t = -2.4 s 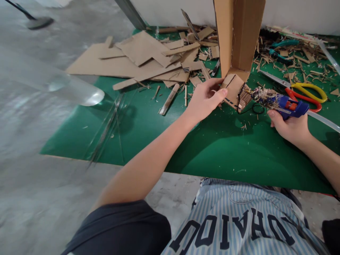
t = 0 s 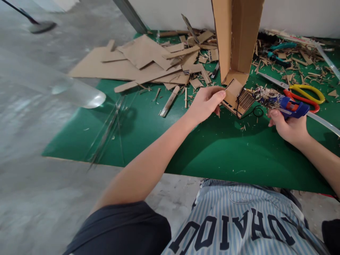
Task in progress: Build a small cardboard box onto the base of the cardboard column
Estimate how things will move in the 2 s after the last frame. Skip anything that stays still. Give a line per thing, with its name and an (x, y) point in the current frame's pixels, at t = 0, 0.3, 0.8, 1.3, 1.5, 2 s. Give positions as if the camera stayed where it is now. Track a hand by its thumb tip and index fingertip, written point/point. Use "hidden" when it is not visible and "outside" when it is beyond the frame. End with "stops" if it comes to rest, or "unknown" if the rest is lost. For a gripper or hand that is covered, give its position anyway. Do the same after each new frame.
right hand: (267, 110)/(272, 116) (268, 111)/(273, 116) (268, 109)/(274, 115) (267, 110)/(272, 119) (266, 111)/(272, 122) (262, 113)/(272, 123)

